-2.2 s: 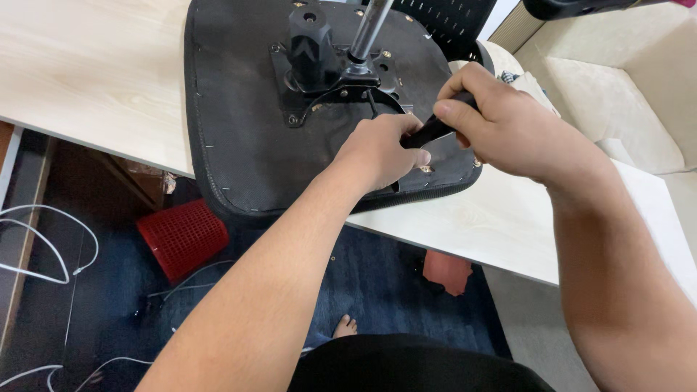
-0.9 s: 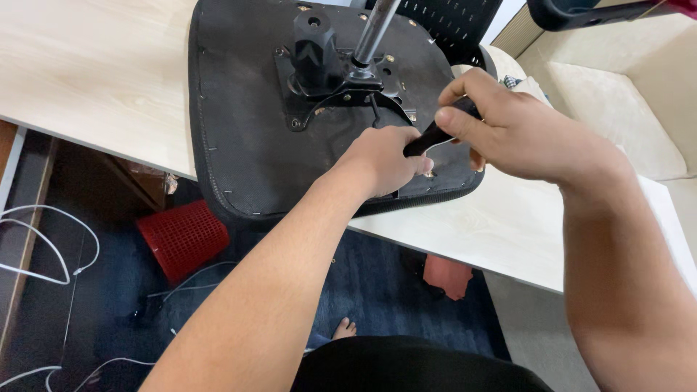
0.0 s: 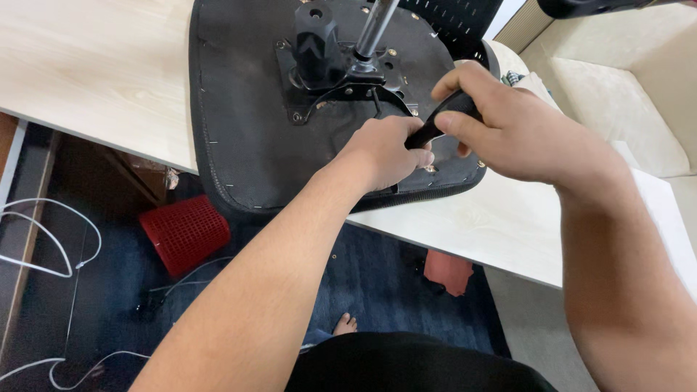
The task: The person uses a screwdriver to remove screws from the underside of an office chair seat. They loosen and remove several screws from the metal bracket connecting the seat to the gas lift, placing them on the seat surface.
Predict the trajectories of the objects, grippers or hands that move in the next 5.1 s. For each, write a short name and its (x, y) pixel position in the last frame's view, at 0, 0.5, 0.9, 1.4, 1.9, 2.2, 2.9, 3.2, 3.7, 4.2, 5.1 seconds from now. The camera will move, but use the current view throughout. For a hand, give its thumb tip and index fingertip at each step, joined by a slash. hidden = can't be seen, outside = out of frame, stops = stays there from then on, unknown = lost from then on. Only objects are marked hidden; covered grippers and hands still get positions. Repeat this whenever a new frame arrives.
black-handled screwdriver: (425, 133) (423, 131) (429, 131) (430, 130) (429, 126) (429, 127) (426, 130) (425, 126) (424, 117) (417, 129) (419, 129)
left hand: (430, 160)/(419, 156) (428, 154)/(421, 150) (427, 153)/(421, 143) (429, 153)/(421, 145) (430, 151)/(422, 138) (432, 151)/(422, 136) (439, 157)/(412, 135) (444, 142)/(417, 129) (434, 145)/(411, 130) (417, 159)/(410, 132) (424, 159)/(412, 139)
right hand: (444, 117)/(444, 98) (440, 115)/(438, 101) (441, 102)/(438, 105) (445, 109)/(438, 101) (440, 108)/(444, 101) (440, 102)/(446, 100) (439, 103)/(457, 77) (442, 97)/(464, 73) (450, 87)/(468, 43) (446, 99)/(453, 75) (460, 101)/(460, 81)

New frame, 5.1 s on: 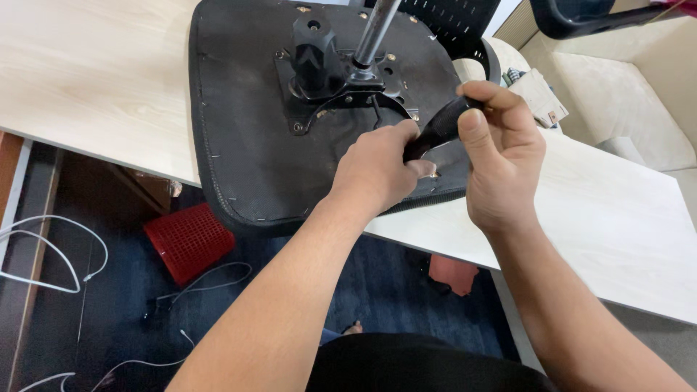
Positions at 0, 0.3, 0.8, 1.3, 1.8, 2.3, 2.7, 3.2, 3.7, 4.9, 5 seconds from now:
right hand: (469, 111)/(468, 89) (477, 114)/(470, 88) (472, 113)/(475, 89) (484, 109)/(473, 87) (477, 100)/(471, 85) (481, 100)/(472, 90) (475, 109)/(473, 91) (469, 114)/(474, 95) (465, 114)/(474, 85) (473, 109)/(475, 83) (475, 112)/(475, 83)

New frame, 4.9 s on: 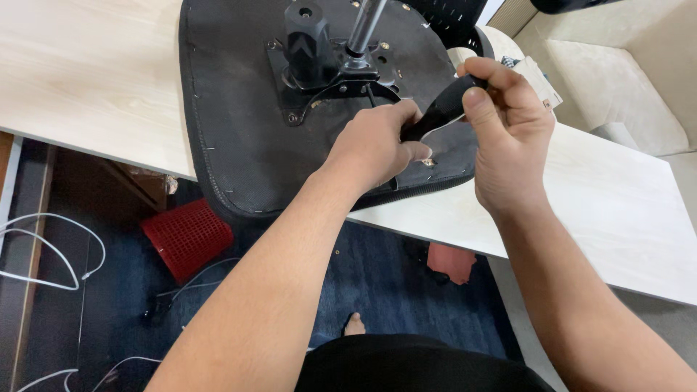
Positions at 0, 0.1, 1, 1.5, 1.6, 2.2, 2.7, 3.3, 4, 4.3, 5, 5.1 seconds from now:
right hand: (470, 92)/(471, 65) (473, 94)/(472, 65) (480, 86)/(476, 72) (484, 90)/(482, 73) (491, 99)/(487, 74) (489, 98)/(483, 73) (478, 93)/(480, 66) (471, 99)/(465, 68) (467, 102)/(477, 82) (480, 103)/(486, 74) (466, 104)/(471, 79) (467, 100)/(468, 76)

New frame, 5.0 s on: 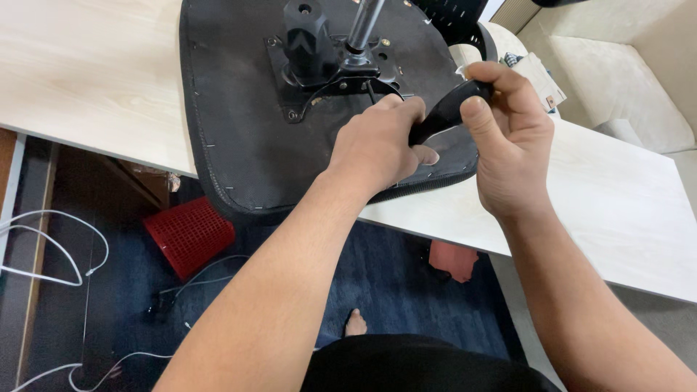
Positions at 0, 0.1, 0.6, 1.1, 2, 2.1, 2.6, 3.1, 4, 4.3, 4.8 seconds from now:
black-handled screwdriver: (432, 124) (432, 124) (430, 127) (428, 125) (431, 124) (430, 124) (429, 122) (423, 122) (420, 131) (426, 139) (433, 134)
left hand: (431, 156)/(421, 128) (432, 157)/(420, 128) (428, 159)/(414, 130) (425, 160)/(408, 127) (432, 148)/(425, 131) (434, 148)/(420, 132) (433, 154)/(428, 133) (423, 157)/(411, 133) (429, 159)/(427, 131) (412, 165)/(412, 144) (362, 176)/(370, 169)
right hand: (466, 101)/(471, 75) (466, 97)/(468, 73) (472, 101)/(477, 72) (471, 102)/(474, 75) (485, 96)/(486, 68) (485, 99)/(488, 71) (480, 103)/(481, 70) (470, 102)/(470, 70) (451, 113)/(454, 79) (477, 111)/(480, 87) (488, 112)/(492, 90)

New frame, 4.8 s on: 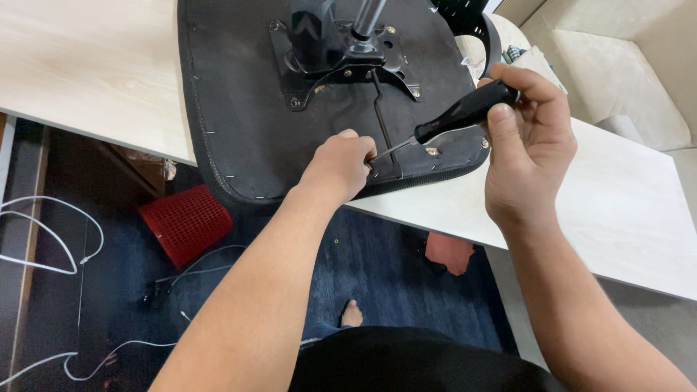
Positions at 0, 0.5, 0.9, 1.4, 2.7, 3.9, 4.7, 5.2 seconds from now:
black-handled screwdriver: (438, 126) (439, 126) (458, 118) (475, 129) (466, 138) (453, 143) (463, 148) (463, 149)
black office chair seat with gas lift: (323, 88) (323, 88) (323, 88) (323, 88) (321, 90) (329, 85) (311, 95) (309, 111)
left hand: (363, 168)/(371, 162) (363, 163)/(369, 158) (330, 152)/(337, 136) (323, 146)/(326, 124) (384, 138)/(376, 141) (341, 135)/(332, 131) (395, 150)/(396, 152) (395, 143)/(397, 144)
right hand: (496, 104)/(502, 81) (494, 108)/(501, 83) (532, 99)/(546, 71) (542, 139)/(530, 136) (528, 150)/(511, 152) (523, 140)/(508, 144) (546, 129)/(526, 136) (542, 135)/(524, 143)

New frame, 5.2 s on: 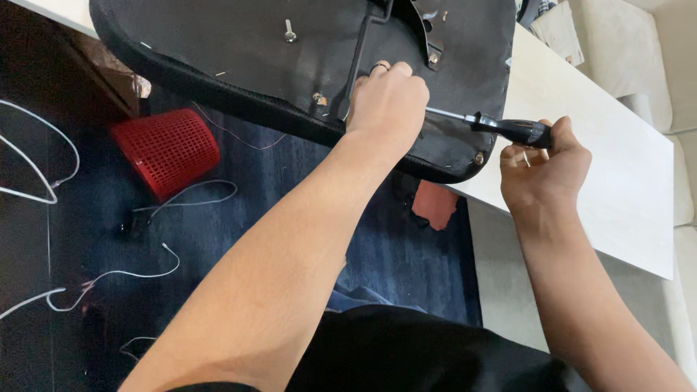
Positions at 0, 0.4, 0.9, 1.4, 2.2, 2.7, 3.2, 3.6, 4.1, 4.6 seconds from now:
black-handled screwdriver: (479, 122) (483, 121) (488, 120) (514, 118) (525, 96) (522, 99) (520, 90) (518, 90) (514, 87) (505, 88)
left hand: (410, 100)/(410, 102) (410, 104)/(410, 97) (409, 101)/(412, 102) (415, 121)/(429, 132) (412, 121)/(426, 113) (417, 126)/(422, 122) (415, 128)/(424, 124) (412, 129)/(420, 125) (409, 125)/(413, 120) (398, 127)/(411, 122)
right hand: (570, 121)/(548, 127) (572, 123)/(550, 129) (578, 121)/(567, 114) (622, 102)/(623, 82) (646, 71)/(654, 51) (640, 76)/(648, 50) (645, 64)/(641, 37) (640, 64)/(640, 37) (632, 70)/(626, 46) (572, 71)/(604, 32)

